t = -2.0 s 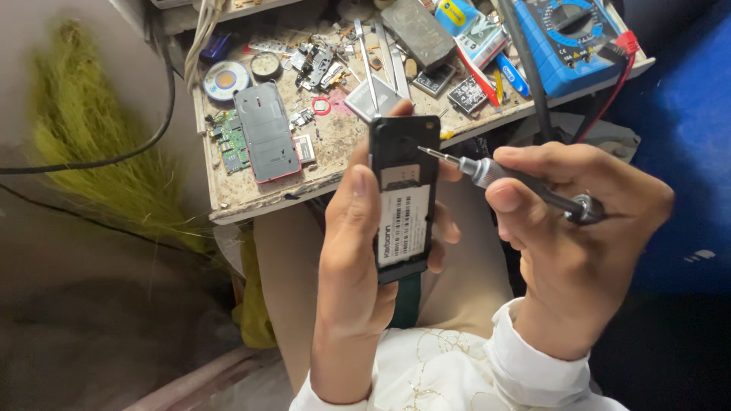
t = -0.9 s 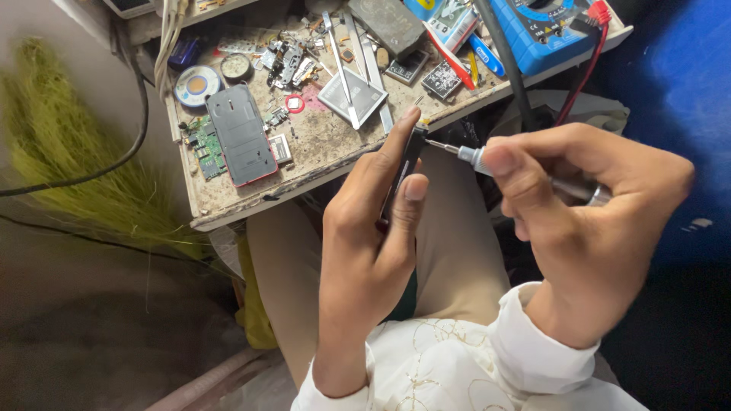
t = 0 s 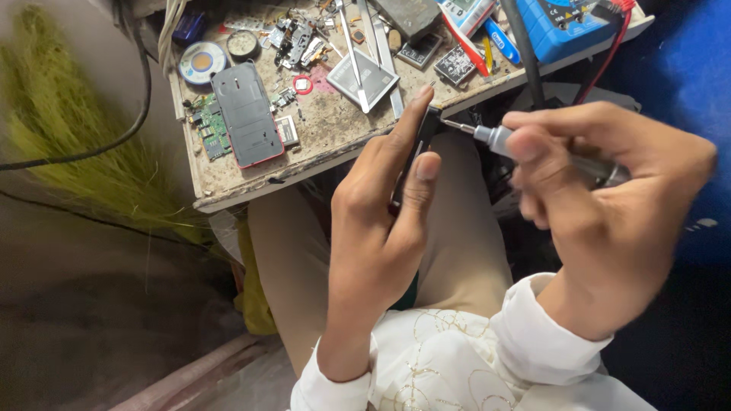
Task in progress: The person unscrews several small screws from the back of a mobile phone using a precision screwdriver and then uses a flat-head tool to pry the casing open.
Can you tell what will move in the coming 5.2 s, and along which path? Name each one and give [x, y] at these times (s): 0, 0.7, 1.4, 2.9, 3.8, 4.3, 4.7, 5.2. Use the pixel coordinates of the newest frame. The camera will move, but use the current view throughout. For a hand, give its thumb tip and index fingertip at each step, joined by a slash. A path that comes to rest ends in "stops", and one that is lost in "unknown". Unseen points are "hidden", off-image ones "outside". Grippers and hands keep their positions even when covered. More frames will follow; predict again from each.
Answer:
black mobile phone: [416, 154] [408, 156] [409, 152] [411, 152] [413, 189] [413, 188] [419, 185] [423, 173]
silver precision screwdriver: [531, 152] [519, 150] [519, 157] [523, 163] [553, 154] [544, 154] [510, 161] [515, 161]
left hand: [436, 157]/[419, 98] [425, 159]/[412, 94] [422, 163]/[415, 99] [422, 163]/[415, 99] [370, 151]/[427, 109] [372, 152]/[422, 106] [392, 153]/[412, 88] [409, 159]/[414, 105]
right hand: [523, 125]/[518, 126] [533, 118]/[506, 130] [504, 136]/[519, 127] [464, 176]/[505, 129] [522, 140]/[541, 130] [511, 141]/[541, 131] [471, 148]/[499, 131] [479, 148]/[511, 130]

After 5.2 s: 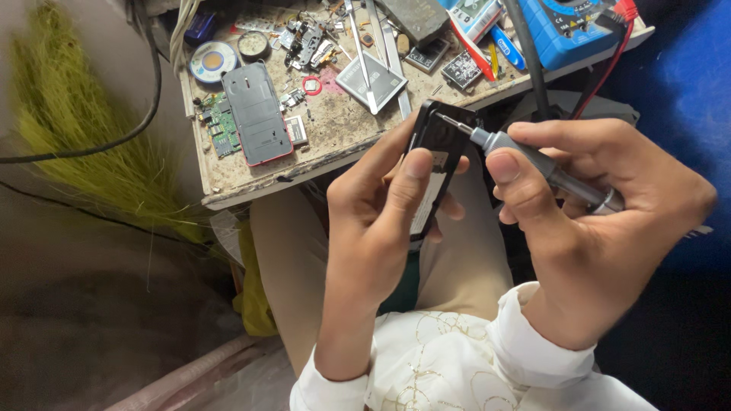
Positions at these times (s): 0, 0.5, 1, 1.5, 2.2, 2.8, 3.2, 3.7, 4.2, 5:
black mobile phone: [434, 171] [430, 160] [428, 143] [436, 148] [434, 140] [419, 140] stops
silver precision screwdriver: [529, 161] [532, 164] [535, 160] [535, 165] [526, 155] [514, 155] [512, 158] [521, 161] stops
left hand: [422, 157]/[427, 105] [428, 162]/[420, 116] [432, 161]/[422, 109] [436, 163]/[428, 112] [435, 158]/[424, 113] [427, 163]/[412, 110] [424, 166]/[411, 110] [429, 165]/[415, 113] stops
right hand: [494, 146]/[524, 131] [500, 147]/[524, 136] [517, 144]/[529, 134] [526, 135]/[523, 136] [508, 136]/[516, 131] [504, 141]/[499, 127] [508, 132]/[505, 130] [480, 144]/[508, 130] [506, 133]/[513, 137] [477, 156]/[500, 130]

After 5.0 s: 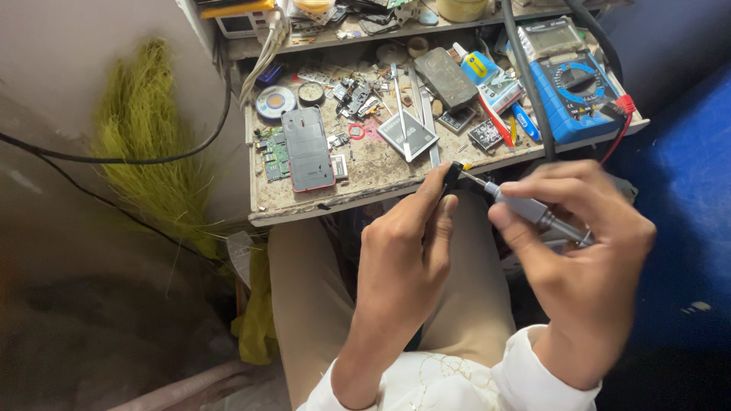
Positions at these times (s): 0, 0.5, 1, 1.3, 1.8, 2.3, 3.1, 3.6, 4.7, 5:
black mobile phone: [449, 183] [440, 183] [435, 183] [433, 187] [440, 206] [347, 164] [272, 164] [315, 195] [428, 202] [426, 203]
silver precision screwdriver: [529, 208] [520, 204] [513, 203] [517, 203] [536, 199] [479, 160] [348, 147] [441, 150] [555, 204] [557, 208]
left hand: [452, 205]/[446, 163] [443, 203]/[434, 158] [438, 199]/[429, 157] [438, 196]/[429, 158] [433, 197]/[437, 165] [368, 173]/[349, 142] [293, 179]/[266, 158] [285, 178]/[307, 142] [443, 211]/[417, 139] [441, 211]/[416, 138]
right hand: [495, 201]/[514, 184] [488, 207]/[508, 180] [478, 194]/[495, 179] [490, 194]/[500, 175] [513, 185]/[522, 167] [454, 158]/[465, 128] [346, 154]/[335, 131] [433, 155]/[441, 135] [547, 187]/[556, 183] [550, 184]/[554, 190]

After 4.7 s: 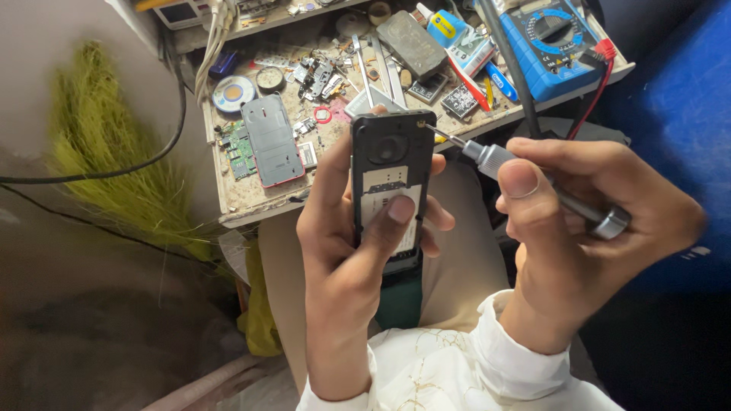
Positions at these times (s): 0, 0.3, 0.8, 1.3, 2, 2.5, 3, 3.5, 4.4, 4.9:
black mobile phone: [391, 188] [389, 189] [392, 180] [384, 157] [378, 157] [380, 155] [375, 161] stops
silver precision screwdriver: [525, 177] [527, 182] [524, 183] [486, 141] [463, 141] [463, 146] [456, 141] stops
left hand: [406, 196]/[371, 119] [404, 196]/[371, 118] [408, 191]/[384, 128] [394, 183]/[377, 120] [384, 178]/[371, 116] [387, 177]/[377, 119] [384, 177]/[375, 122] [383, 173]/[372, 122] [383, 176]/[373, 124] [383, 174]/[377, 126]
right hand: [513, 159]/[526, 153] [515, 156]/[524, 161] [512, 145]/[516, 168] [459, 137]/[466, 123] [471, 110]/[456, 135] [440, 125]/[446, 122] [422, 150]/[443, 111] [429, 145]/[441, 100] [433, 129]/[439, 126] [428, 153]/[444, 106]

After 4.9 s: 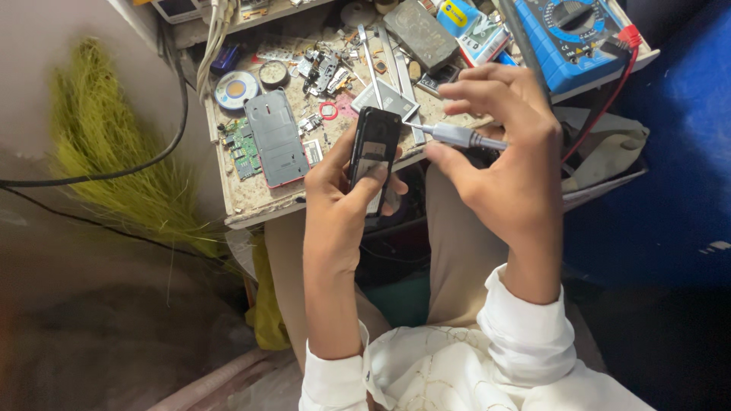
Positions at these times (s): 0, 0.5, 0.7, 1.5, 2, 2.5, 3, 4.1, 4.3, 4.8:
black mobile phone: [372, 158] [385, 161] [391, 162] [391, 157] [391, 159] [393, 160] [390, 160] [391, 158] [394, 161] [397, 161]
silver precision screwdriver: [457, 136] [467, 142] [471, 140] [480, 100] [461, 101] [459, 111] [470, 128] [456, 138] [456, 136] [464, 137]
left hand: [385, 168]/[378, 119] [401, 167]/[396, 131] [407, 167]/[398, 131] [410, 156]/[397, 125] [410, 157]/[397, 124] [412, 161]/[401, 129] [409, 159]/[398, 126] [411, 158]/[398, 128] [412, 159]/[399, 126] [414, 163]/[403, 130]
right hand: [432, 146]/[448, 97] [441, 145]/[443, 131] [445, 131]/[461, 131] [472, 96]/[470, 87] [443, 110]/[457, 97] [441, 125]/[456, 89] [444, 128]/[463, 115] [428, 116]/[449, 126] [450, 105]/[473, 138] [435, 134]/[454, 124]

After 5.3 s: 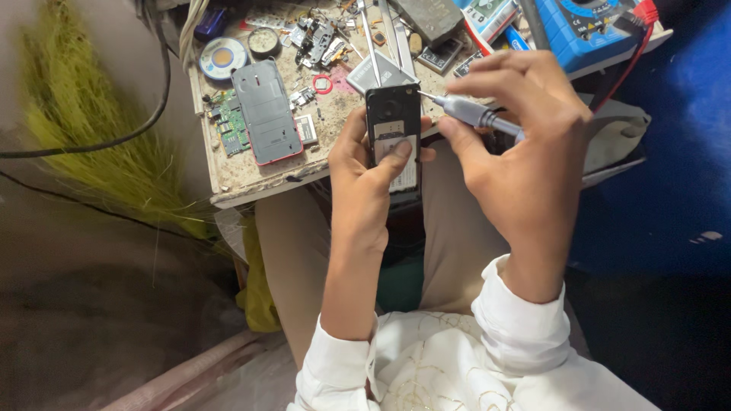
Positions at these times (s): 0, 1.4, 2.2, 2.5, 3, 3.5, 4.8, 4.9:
black mobile phone: [394, 140] [393, 143] [393, 142] [394, 141] [392, 141] [395, 143] [262, 145] [255, 146]
silver precision screwdriver: [472, 113] [465, 117] [468, 117] [466, 117] [461, 116] [501, 113] [309, 110] [314, 94]
left hand: [415, 142]/[405, 107] [411, 144]/[404, 110] [412, 145]/[403, 108] [414, 145]/[405, 110] [412, 144]/[403, 106] [411, 146]/[405, 109] [225, 164]/[240, 140] [222, 166]/[237, 141]
right hand: [433, 100]/[459, 85] [429, 101]/[450, 94] [444, 116]/[457, 106] [429, 118]/[453, 98] [437, 118]/[447, 72] [471, 100]/[483, 79] [299, 118]/[289, 93] [310, 102]/[302, 74]

